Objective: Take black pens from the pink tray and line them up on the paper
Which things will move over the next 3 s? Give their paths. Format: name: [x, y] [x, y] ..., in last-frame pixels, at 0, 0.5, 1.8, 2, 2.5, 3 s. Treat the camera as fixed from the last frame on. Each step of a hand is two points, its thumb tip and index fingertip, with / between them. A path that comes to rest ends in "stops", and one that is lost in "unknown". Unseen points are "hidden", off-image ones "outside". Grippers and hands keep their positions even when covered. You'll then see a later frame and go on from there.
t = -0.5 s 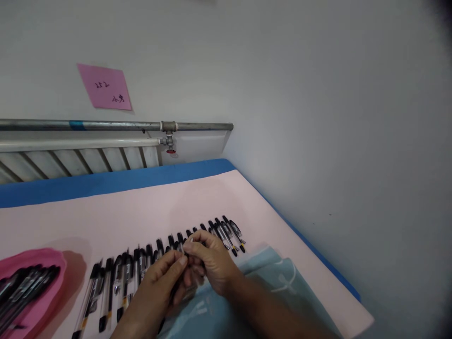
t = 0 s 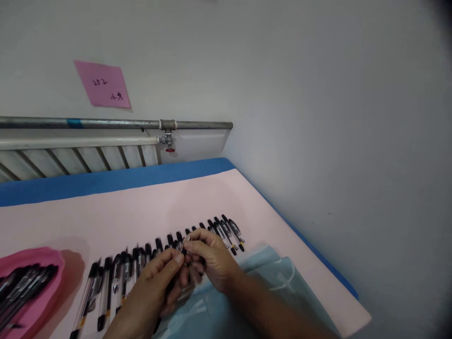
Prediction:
black gel pen: [170, 290] [172, 286] [170, 286] [168, 286] [208, 243] [245, 230]
left hand: [185, 252]/[185, 272] [186, 252]/[187, 265] [186, 252]/[185, 259] [185, 251]/[185, 260] [193, 257]/[192, 267] [188, 255]/[190, 262]
right hand: [185, 242]/[187, 245] [190, 236]/[188, 237] [185, 242]/[189, 243] [182, 245]/[184, 247] [215, 216]/[215, 220] [236, 212]/[239, 214]

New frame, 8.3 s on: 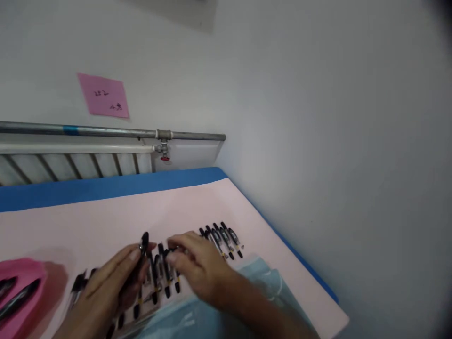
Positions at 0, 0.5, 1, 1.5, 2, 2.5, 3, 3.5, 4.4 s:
black gel pen: hidden [164, 277] [157, 294] [157, 291] [155, 293] [155, 294] [154, 293] [153, 292] [152, 297]
right hand: [175, 251]/[167, 248] [178, 241]/[171, 247] [186, 235]/[191, 236] [173, 245]/[179, 249] [171, 246]/[176, 249] [171, 246]/[171, 249] [172, 246]/[171, 248] [170, 247]/[170, 248] [188, 232]/[190, 233]

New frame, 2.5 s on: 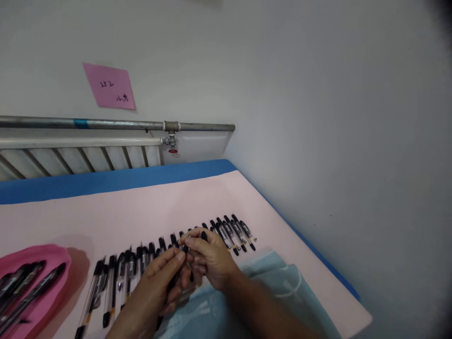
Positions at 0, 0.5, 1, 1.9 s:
right hand: [186, 238]/[185, 240] [186, 238]/[185, 239] [185, 239]/[184, 240] [202, 224]/[203, 225]

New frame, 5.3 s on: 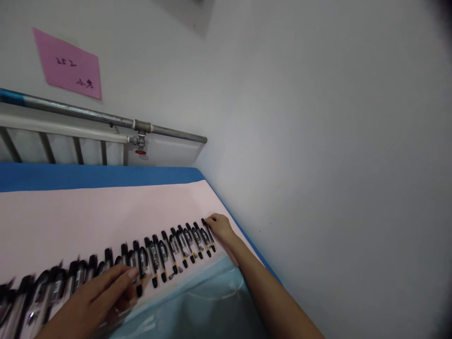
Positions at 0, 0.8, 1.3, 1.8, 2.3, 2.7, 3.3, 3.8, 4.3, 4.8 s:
right hand: [206, 219]/[204, 223] [216, 237]/[215, 241] [205, 222]/[200, 224] [175, 223]/[169, 214] [211, 222]/[204, 215] [209, 223]/[203, 218] [203, 218]/[196, 216] [201, 221]/[191, 223] [201, 222]/[193, 223] [181, 222]/[174, 224]

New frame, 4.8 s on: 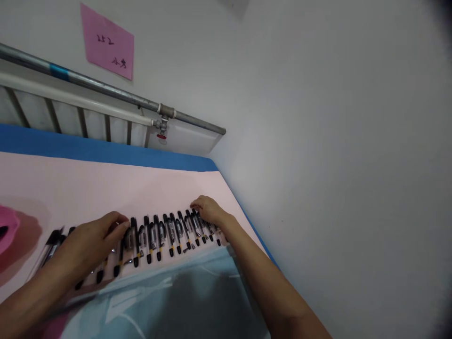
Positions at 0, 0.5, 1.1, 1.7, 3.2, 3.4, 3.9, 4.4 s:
left hand: [126, 222]/[126, 227] [128, 222]/[126, 228] [127, 222]/[127, 226] [126, 222]/[126, 225] [105, 210]/[108, 215] [99, 208]/[102, 212] [93, 207]/[98, 211] [96, 211]/[96, 217]
right hand: [196, 207]/[190, 207] [198, 209]/[192, 210] [184, 212]/[175, 213] [171, 211]/[162, 209] [148, 218]/[138, 218] [135, 217]/[124, 215] [128, 224]/[118, 225] [142, 226]/[132, 227]

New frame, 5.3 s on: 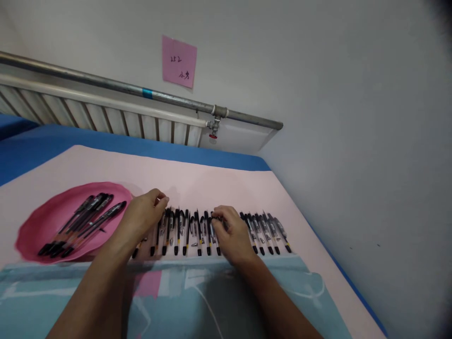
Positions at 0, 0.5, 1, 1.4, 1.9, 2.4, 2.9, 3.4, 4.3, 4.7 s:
black gel pen: hidden hidden [85, 215] [200, 198] [193, 208] [192, 212] stops
right hand: [219, 220]/[213, 218] [218, 218]/[211, 220] [214, 217]/[209, 219] [215, 180]/[205, 185] [224, 182]/[223, 181] [201, 192]/[205, 196] stops

